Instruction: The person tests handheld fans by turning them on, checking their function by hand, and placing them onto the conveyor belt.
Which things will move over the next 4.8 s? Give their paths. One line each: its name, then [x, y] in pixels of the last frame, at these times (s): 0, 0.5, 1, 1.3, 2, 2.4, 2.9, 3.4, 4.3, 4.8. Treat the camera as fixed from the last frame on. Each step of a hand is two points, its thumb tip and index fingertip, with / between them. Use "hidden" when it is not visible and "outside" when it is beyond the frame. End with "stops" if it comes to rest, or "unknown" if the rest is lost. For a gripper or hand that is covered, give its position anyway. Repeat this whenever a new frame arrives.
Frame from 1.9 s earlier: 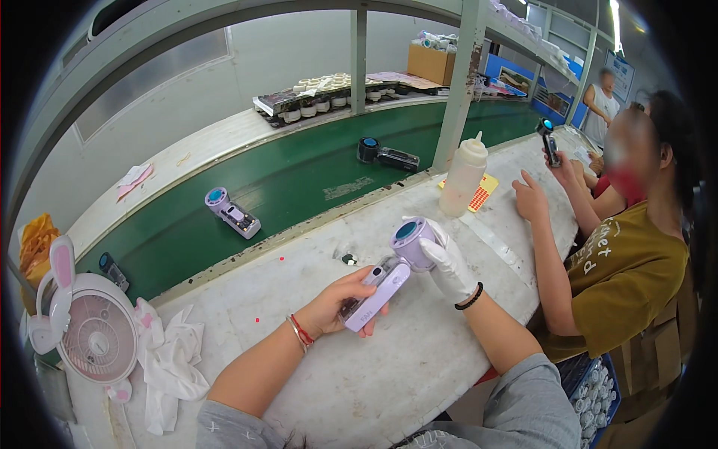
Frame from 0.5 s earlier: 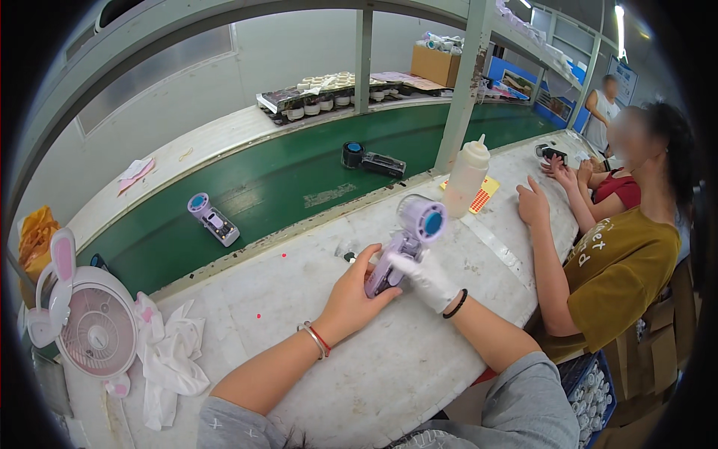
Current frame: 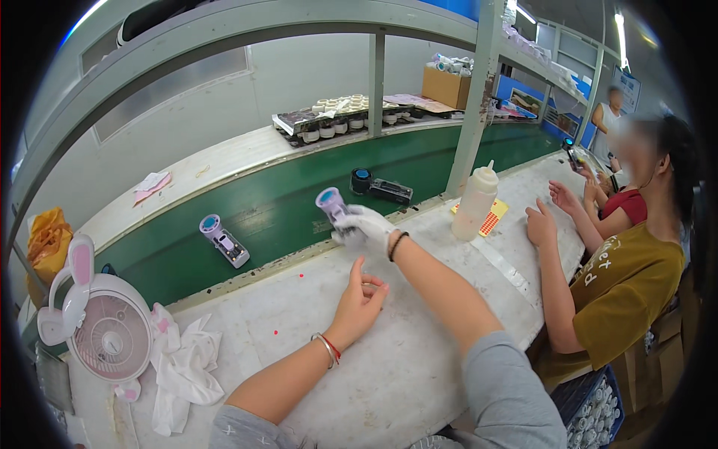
lavender handheld fan: [339, 217] [323, 213] stops
black handheld fan: [381, 187] [369, 187] [387, 226] [375, 259] [395, 293] [395, 297] [410, 271] [403, 260] [409, 263] [404, 256]
left hand: [389, 288]/[362, 259] [395, 294]/[391, 276] [385, 283]/[379, 266] [369, 268]/[384, 263] [371, 271]/[404, 289] [376, 272]/[412, 292] [403, 313]/[404, 282] [401, 306]/[394, 270] [376, 273]/[401, 297] [368, 267]/[405, 288]
right hand: [343, 217]/[340, 220] [378, 201]/[389, 186] [394, 238]/[384, 245] [376, 283]/[386, 241] [399, 274]/[402, 233] [405, 259]/[406, 243] [439, 228]/[428, 221] [378, 279]/[380, 271] [403, 254]/[395, 259] [422, 241]/[397, 247]

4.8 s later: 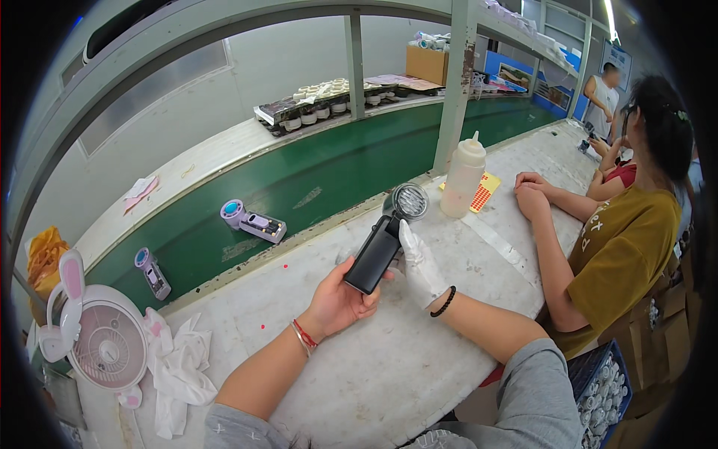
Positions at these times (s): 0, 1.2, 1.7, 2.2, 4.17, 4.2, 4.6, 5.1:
black handheld fan: [384, 240] [383, 237] [312, 210] [235, 233] stops
left hand: [350, 254]/[391, 273] [380, 295]/[369, 260] [368, 280]/[361, 260] [370, 283]/[370, 268] [382, 291]/[385, 287] stops
right hand: [405, 222]/[381, 231] [386, 238]/[380, 241] [341, 211]/[342, 207] [365, 255]/[353, 238] [370, 267]/[363, 257] [370, 266]/[363, 254] [367, 264]/[359, 249] [368, 264]/[359, 247]

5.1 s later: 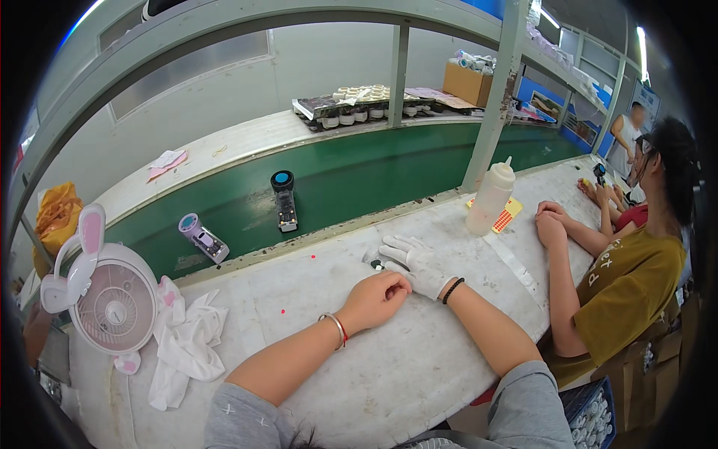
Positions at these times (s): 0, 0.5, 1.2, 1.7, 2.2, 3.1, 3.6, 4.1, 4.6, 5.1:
left hand: [404, 293]/[405, 291] [404, 292]/[403, 292] [402, 290]/[399, 294] [400, 289]/[397, 293] [399, 289]/[397, 293] [399, 289]/[397, 294] [399, 290]/[396, 293] [401, 290]/[400, 288] [368, 248]/[365, 239] [364, 248]/[364, 247]
right hand: [391, 267]/[385, 249] [389, 267]/[383, 250] [384, 269]/[379, 254] [383, 265]/[379, 252] [382, 267]/[378, 251] [383, 267]/[379, 252] [383, 268]/[379, 256] [385, 269]/[380, 249] [378, 286]/[364, 264] [377, 289]/[364, 273]

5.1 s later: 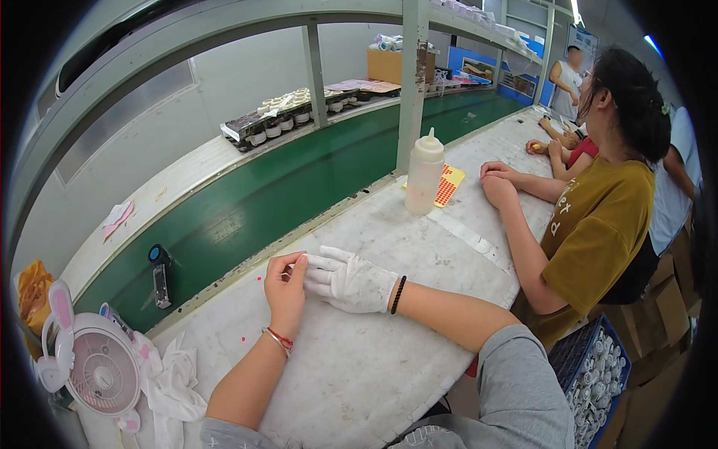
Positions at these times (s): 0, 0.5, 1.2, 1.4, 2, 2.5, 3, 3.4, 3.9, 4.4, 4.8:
left hand: [304, 259]/[305, 257] [307, 260]/[306, 252] [318, 262]/[314, 243] [317, 265]/[313, 244] [286, 295]/[288, 288] [317, 290]/[315, 284] [322, 265]/[325, 265] [327, 266]/[328, 263] [331, 262]/[334, 261] [331, 262]/[334, 261] [328, 265]/[331, 268]
right hand: [327, 296]/[309, 282] [326, 297]/[308, 278] [333, 292]/[316, 276] [331, 292]/[313, 274] [320, 319]/[294, 313] [341, 327]/[316, 314] [337, 318]/[320, 297] [338, 318]/[314, 290] [347, 319]/[321, 287] [355, 318]/[330, 286] [352, 323]/[329, 299]

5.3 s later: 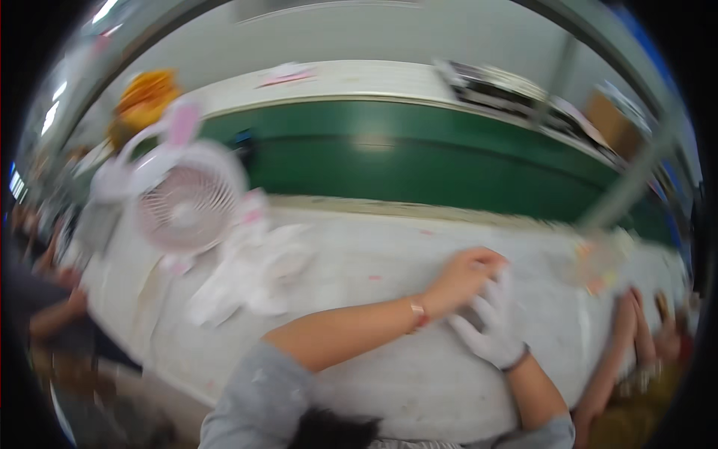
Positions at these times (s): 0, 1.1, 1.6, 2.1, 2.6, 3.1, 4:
left hand: [503, 263]/[506, 266] [496, 249]/[501, 254] [496, 248]/[504, 250] [497, 250]/[504, 253] stops

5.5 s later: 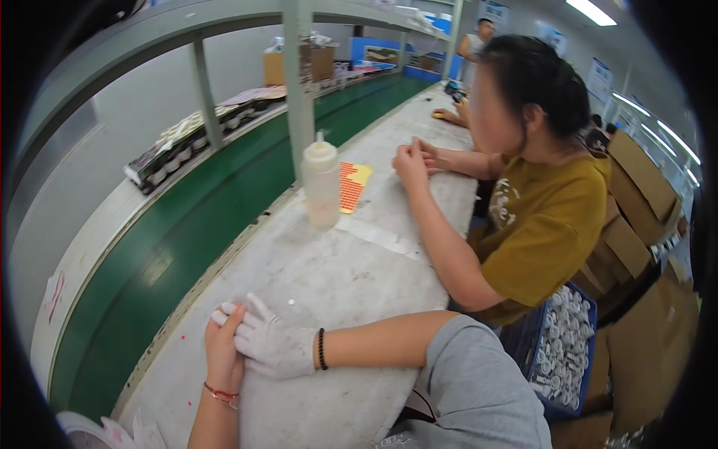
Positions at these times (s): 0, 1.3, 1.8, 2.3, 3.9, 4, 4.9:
left hand: [240, 307]/[240, 305] [223, 300]/[232, 303] [218, 298]/[230, 302] [226, 299]/[233, 304] [225, 309]/[226, 306] [226, 311]/[228, 308] [227, 338]/[225, 337]
right hand: [250, 360]/[233, 333] [252, 357]/[232, 333] [253, 358]/[229, 332] [253, 356]/[229, 328] [266, 330]/[241, 319] [266, 332]/[240, 323] [269, 353]/[243, 356]

